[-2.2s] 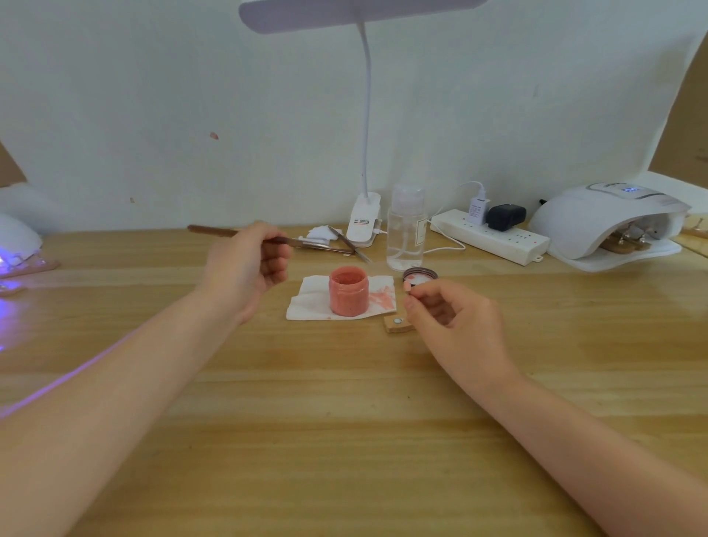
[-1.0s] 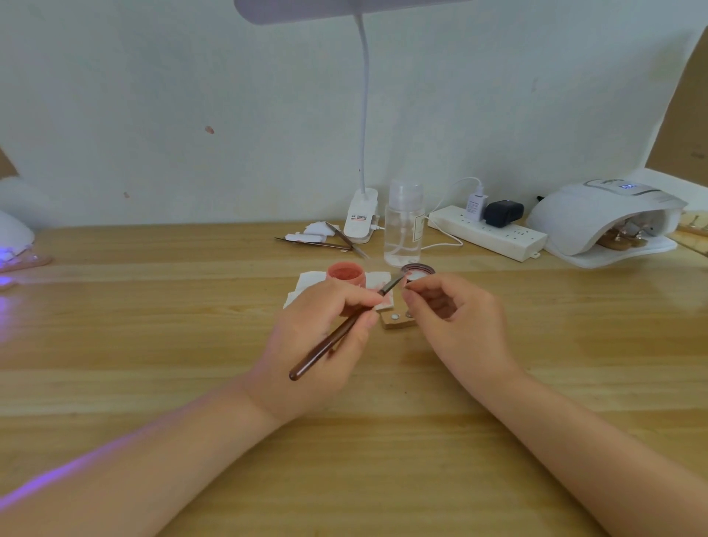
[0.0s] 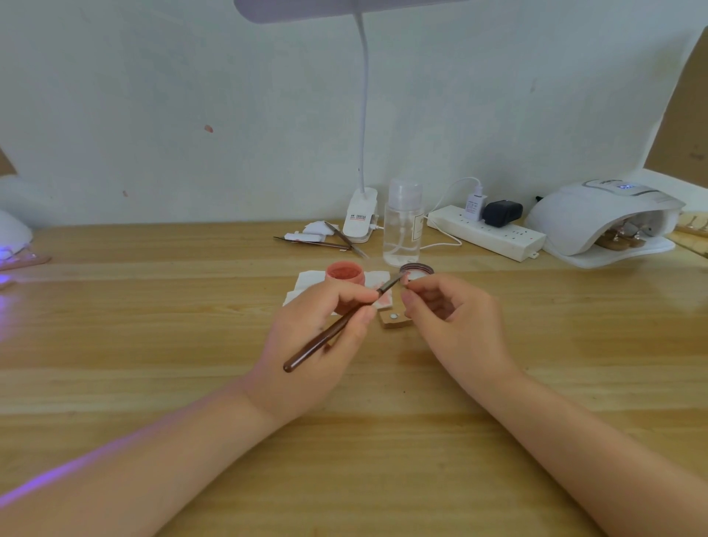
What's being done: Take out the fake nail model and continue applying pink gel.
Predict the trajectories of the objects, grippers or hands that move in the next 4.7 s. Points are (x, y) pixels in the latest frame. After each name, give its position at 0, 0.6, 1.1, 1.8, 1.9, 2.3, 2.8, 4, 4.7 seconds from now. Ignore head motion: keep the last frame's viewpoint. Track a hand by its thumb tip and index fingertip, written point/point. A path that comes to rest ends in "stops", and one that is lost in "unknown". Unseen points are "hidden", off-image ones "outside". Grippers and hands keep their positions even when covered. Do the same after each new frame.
brown-handled nail brush: (343, 322) (327, 326) (334, 324) (332, 325) (340, 322) (336, 321) (337, 325) (333, 306) (347, 333)
left hand: (372, 305)/(382, 291) (356, 305)/(368, 306) (367, 304)/(377, 304) (359, 306)/(372, 297) (372, 308)/(381, 293) (366, 305)/(378, 293) (366, 309)/(381, 302) (364, 297)/(368, 278) (367, 320)/(389, 310)

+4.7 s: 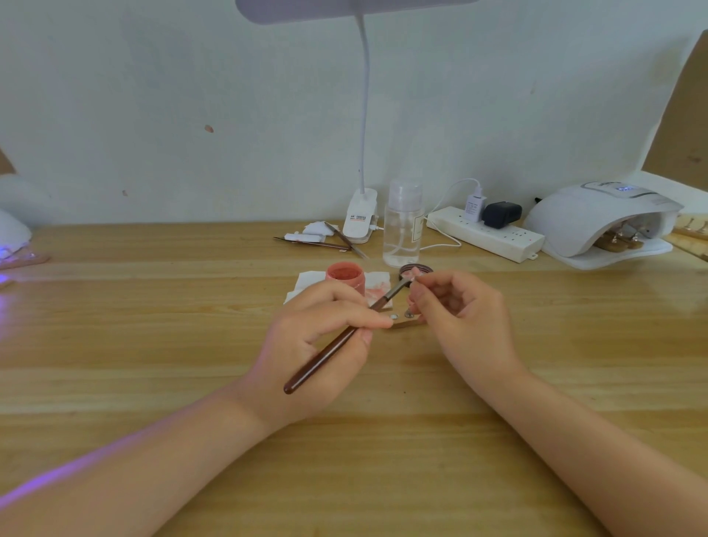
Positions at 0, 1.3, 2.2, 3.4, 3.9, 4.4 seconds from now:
brown-handled nail brush: (348, 333) (331, 326) (338, 281) (330, 279) (326, 277) (321, 278)
left hand: (368, 320)/(390, 311) (360, 311)/(372, 307) (356, 280)/(372, 263) (337, 267)/(360, 279) (333, 267)/(356, 275) (326, 267)/(345, 276)

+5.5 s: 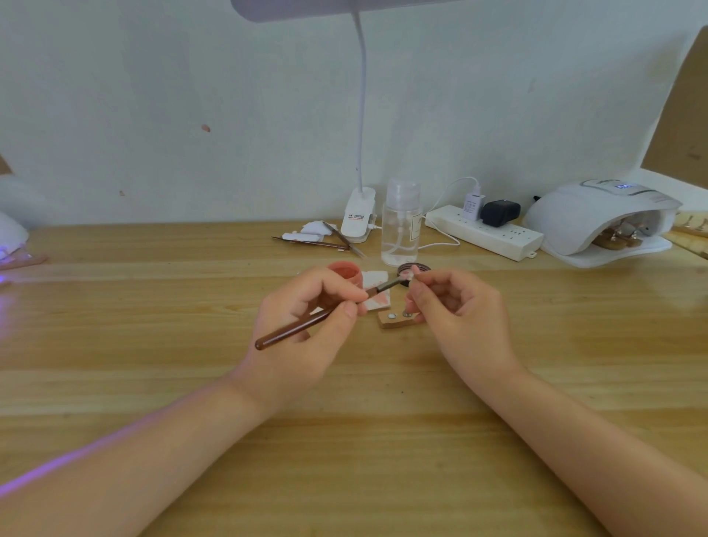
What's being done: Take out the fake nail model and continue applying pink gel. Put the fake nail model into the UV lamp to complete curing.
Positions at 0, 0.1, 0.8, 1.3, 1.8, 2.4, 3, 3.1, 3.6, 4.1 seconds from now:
brown-handled nail brush: (331, 312) (336, 305) (299, 307) (302, 326) (318, 299) stops
fake nail on a small metal peg: (414, 276) (413, 276) (409, 278) (391, 301) (391, 308) (391, 311) (444, 280) (511, 251) hidden hidden
wooden strip holding fake nails: (404, 319) (404, 319) (404, 319) (404, 319) (404, 319) (419, 313) (486, 285) (553, 262) (658, 258) (620, 240)
left hand: (356, 300)/(372, 294) (359, 297)/(377, 289) (296, 308)/(314, 293) (300, 307)/(338, 300) (286, 320)/(302, 313) (334, 350)/(348, 350) (370, 334)/(379, 344) (401, 329)/(411, 341) (473, 305)/(480, 306) (475, 307)/(479, 309)
right hand: (408, 286)/(407, 275) (409, 286)/(408, 277) (405, 286)/(406, 281) (389, 298)/(391, 316) (383, 304)/(386, 314) (453, 310)/(481, 297) (525, 308)/(527, 296) (588, 292)/(598, 284) (656, 270)/(682, 286) (618, 260)/(651, 282)

